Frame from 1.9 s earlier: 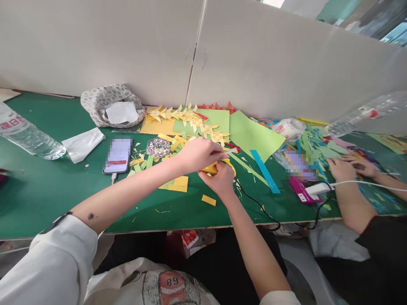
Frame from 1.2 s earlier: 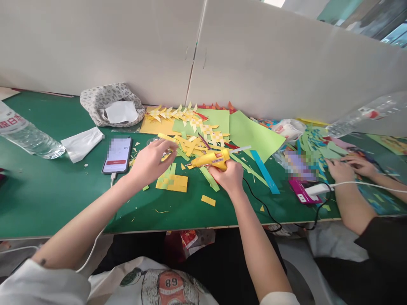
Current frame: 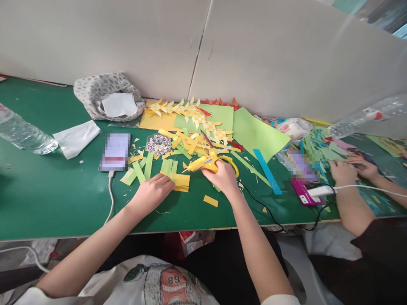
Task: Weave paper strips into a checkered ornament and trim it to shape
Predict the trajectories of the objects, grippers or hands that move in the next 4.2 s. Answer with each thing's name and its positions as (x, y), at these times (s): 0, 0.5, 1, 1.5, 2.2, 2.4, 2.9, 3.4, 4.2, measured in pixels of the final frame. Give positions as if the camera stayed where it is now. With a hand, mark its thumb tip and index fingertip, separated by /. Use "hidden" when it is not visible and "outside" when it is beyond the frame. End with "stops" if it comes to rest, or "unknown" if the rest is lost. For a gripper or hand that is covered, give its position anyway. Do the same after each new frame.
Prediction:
yellow hot glue gun: (204, 162) (203, 161) (209, 159) (198, 163) (197, 164) (198, 164) (203, 165) (202, 170) (200, 175)
left hand: (173, 186)/(172, 189) (171, 186)/(170, 192) (169, 184)/(168, 187) (165, 181)/(168, 180) (167, 183)/(172, 182) (167, 183)/(172, 181) (167, 183)/(171, 180) (166, 182)/(171, 176) (167, 182)/(170, 176)
right hand: (205, 168)/(209, 169) (202, 168)/(205, 167) (207, 167)/(213, 168) (199, 170)/(205, 169) (199, 170)/(206, 155) (200, 169)/(206, 155) (204, 170)/(209, 161) (204, 177)/(210, 165) (206, 181)/(213, 168)

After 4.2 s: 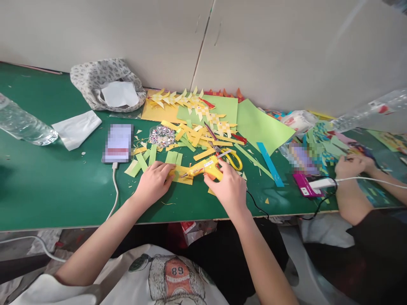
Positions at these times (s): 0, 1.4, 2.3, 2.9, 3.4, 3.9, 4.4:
yellow hot glue gun: (206, 167) (211, 156) stops
right hand: (211, 173)/(219, 160) (194, 181)/(185, 176) (196, 182)/(188, 176) (194, 183)/(186, 176) stops

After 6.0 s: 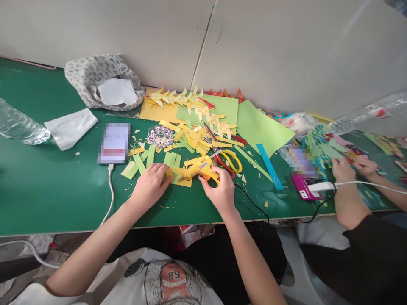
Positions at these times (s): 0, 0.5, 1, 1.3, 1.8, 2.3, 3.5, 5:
yellow hot glue gun: (200, 168) (197, 167) (203, 166) (208, 165) (219, 157) (218, 151) stops
left hand: (169, 176)/(170, 171) (170, 176)/(171, 170) (172, 175)/(169, 171) (173, 189)/(174, 174) (176, 203)/(180, 180) (175, 203)/(182, 184) (181, 166)/(172, 152) (179, 173)/(174, 161)
right hand: (204, 177)/(211, 172) (203, 177)/(207, 173) (208, 176)/(212, 179) (211, 174)/(218, 177) (220, 166)/(227, 169) (211, 164)/(212, 165) (193, 179)/(190, 181) (189, 175)/(190, 177)

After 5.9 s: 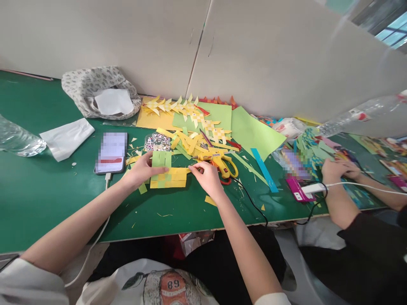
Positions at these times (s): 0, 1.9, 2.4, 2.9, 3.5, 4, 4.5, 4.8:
woven yellow and green paper piece: (166, 174) (165, 176) (165, 175) (165, 175) (165, 174) (170, 178) stops
left hand: (169, 170)/(165, 157) (170, 171)/(166, 160) (170, 172)/(167, 161) (169, 172)/(166, 161) (169, 172)/(166, 160) (175, 178)/(172, 168) (177, 181)/(176, 170) (175, 180)/(173, 166)
right hand: (191, 167)/(192, 171) (194, 181)/(190, 183) (194, 183)/(194, 186) (191, 189)/(194, 192) (210, 179)/(205, 170) (184, 186)/(190, 184) (184, 182)/(183, 186) (206, 178)/(206, 183)

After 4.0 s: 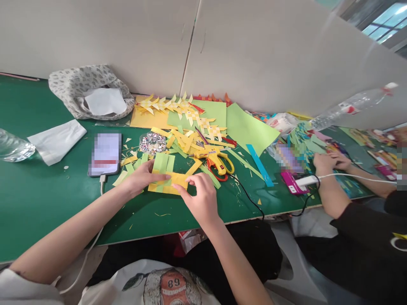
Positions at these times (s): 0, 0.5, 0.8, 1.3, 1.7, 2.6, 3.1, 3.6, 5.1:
right hand: (181, 184)/(187, 183) (180, 181)/(180, 185) (203, 176)/(202, 181) (193, 175)/(194, 177) (177, 177)/(181, 167) (181, 177)/(184, 167) (178, 179)/(183, 169) (187, 179)/(190, 171) (189, 176)/(192, 172)

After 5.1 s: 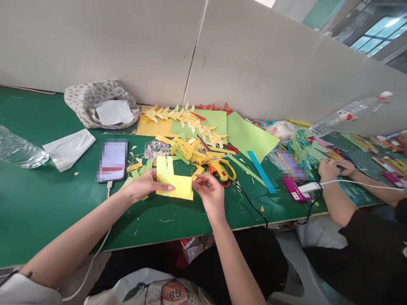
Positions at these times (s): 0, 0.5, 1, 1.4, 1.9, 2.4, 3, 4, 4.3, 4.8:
yellow hot glue gun: (214, 163) (214, 162) (213, 161) (218, 159) (238, 156) stops
woven yellow and green paper piece: (171, 181) (172, 187) (172, 187) (172, 188) (173, 188) (173, 187) (167, 164) (164, 162) (167, 166) (168, 168)
scissors with red and yellow handles: (217, 164) (217, 164) (217, 164) (217, 164) (217, 164) (217, 160) (216, 163) (192, 180) (190, 180) (189, 181)
left hand: (174, 189)/(175, 177) (174, 195)/(175, 184) (173, 194)/(174, 184) (173, 196)/(172, 187) (175, 195)/(176, 186) (175, 194)/(175, 184) (170, 172)/(165, 164) (171, 167)/(170, 162) (174, 173)/(174, 169) (175, 174)/(175, 167)
right hand: (192, 182)/(194, 178) (219, 167)/(218, 164) (212, 168)/(221, 160) (219, 165)/(225, 160) (237, 157)/(242, 157) (224, 178)/(224, 172) (205, 174)/(209, 172) (188, 190)/(197, 183) (186, 190)/(196, 181) (182, 191)/(194, 182)

